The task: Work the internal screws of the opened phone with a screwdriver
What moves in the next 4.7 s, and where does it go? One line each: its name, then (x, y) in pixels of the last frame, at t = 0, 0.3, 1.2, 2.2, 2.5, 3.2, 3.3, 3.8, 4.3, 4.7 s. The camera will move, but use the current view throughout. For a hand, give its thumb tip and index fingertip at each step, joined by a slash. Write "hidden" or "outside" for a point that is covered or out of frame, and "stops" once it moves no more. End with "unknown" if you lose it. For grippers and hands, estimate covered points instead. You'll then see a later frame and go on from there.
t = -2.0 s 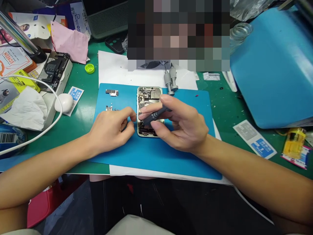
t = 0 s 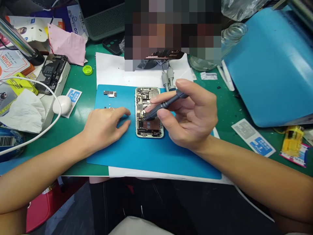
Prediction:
dark grey precision screwdriver: (163, 106) (164, 105) (167, 101) (191, 80) (181, 87) hidden hidden hidden hidden hidden
left hand: (127, 121)/(127, 117) (129, 123)/(128, 116) (134, 128)/(135, 128) (137, 149)/(144, 138) stops
right hand: (160, 115)/(182, 83) (162, 114)/(180, 84) (159, 113)/(191, 75) (194, 79)/(173, 82) (190, 81)/(173, 88) (172, 83)/(170, 86) (175, 80)/(171, 83) (170, 88)/(169, 92) (172, 97)/(159, 87) (172, 95)/(162, 93)

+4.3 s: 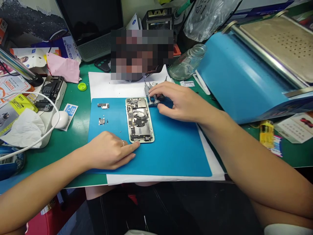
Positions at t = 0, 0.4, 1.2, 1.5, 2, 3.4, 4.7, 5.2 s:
light grey precision screwdriver: (153, 93) (153, 93) (153, 93) (152, 93) (156, 97) (184, 75) (183, 84) (185, 83)
right hand: (158, 106)/(146, 98) (158, 104)/(150, 103) (160, 102)/(151, 104) (159, 100)/(151, 104) (159, 101)/(155, 104) (182, 71)/(182, 74) (184, 73)/(183, 79) (187, 72)/(186, 77)

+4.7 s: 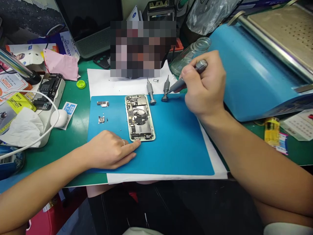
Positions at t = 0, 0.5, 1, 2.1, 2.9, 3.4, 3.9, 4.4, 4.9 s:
dark grey precision screwdriver: (166, 89) (165, 90) (153, 89) stops
light grey precision screwdriver: (186, 80) (188, 78) (189, 71) (179, 80) (181, 87) (171, 101) (164, 97) (164, 97) (158, 125)
right hand: (186, 68)/(185, 75) (190, 67)/(188, 73) (190, 63)/(189, 65) (183, 70)/(181, 75) (180, 85)/(181, 67) (167, 99)/(167, 88) (153, 104)/(155, 82) (156, 102)/(157, 77) (148, 131)/(165, 112)

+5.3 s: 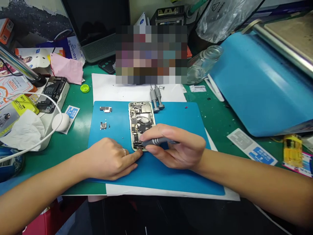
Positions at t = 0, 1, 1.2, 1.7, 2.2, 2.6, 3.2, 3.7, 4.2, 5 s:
light grey precision screwdriver: (156, 141) (161, 121) (160, 121) (158, 129) (150, 131) (149, 132) (148, 133) (143, 137) (142, 138) (143, 136)
left hand: (136, 165)/(139, 155) (142, 172)/(143, 152) (143, 172)/(143, 150) (142, 168)/(142, 150) (141, 164)/(140, 147) (141, 163)/(140, 147) (140, 164)/(140, 148) (141, 164)/(136, 153) stops
right hand: (150, 146)/(160, 127) (150, 132)/(163, 104) (153, 130)/(166, 104) (149, 136)/(165, 113) (144, 138)/(150, 119) (144, 138)/(149, 120) (145, 139)/(147, 122) (141, 142)/(140, 130) (140, 145)/(139, 131) (140, 142)/(139, 130)

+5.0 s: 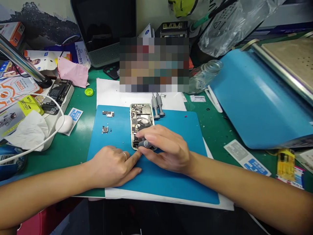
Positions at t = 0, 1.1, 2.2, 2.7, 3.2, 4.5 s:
light grey precision screwdriver: (145, 144) (148, 144) (149, 140) (149, 140) (148, 139) (158, 131)
left hand: (140, 169)/(137, 157) (139, 95)/(151, 74) (144, 205)/(165, 183) unknown
right hand: (141, 148)/(142, 139) (144, 146)/(143, 137) (148, 143)/(152, 127) (145, 145)/(152, 129) (147, 145)/(152, 128) (152, 137)/(166, 114)

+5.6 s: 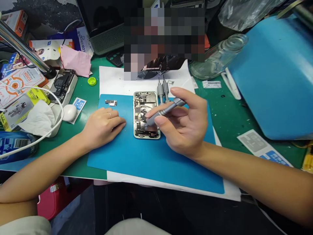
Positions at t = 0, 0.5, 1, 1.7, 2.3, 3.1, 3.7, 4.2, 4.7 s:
light grey precision screwdriver: (165, 112) (165, 110) (164, 110) (163, 110) (162, 110) (163, 109) (162, 116) (158, 151) (193, 93)
left hand: (125, 122)/(124, 123) (124, 119)/(124, 118) (130, 132)/(133, 124) (130, 130)/(126, 125) (131, 133)/(129, 127) (129, 130)/(126, 124) (129, 129)/(128, 120) (131, 138)/(134, 134) (134, 146)/(136, 139)
right hand: (156, 120)/(171, 92) (157, 118)/(171, 91) (156, 118)/(169, 92) (155, 118)/(167, 92) (156, 117)/(167, 91) (155, 117)/(166, 91) (150, 126)/(168, 98) (145, 147)/(148, 153) (196, 88)/(180, 89)

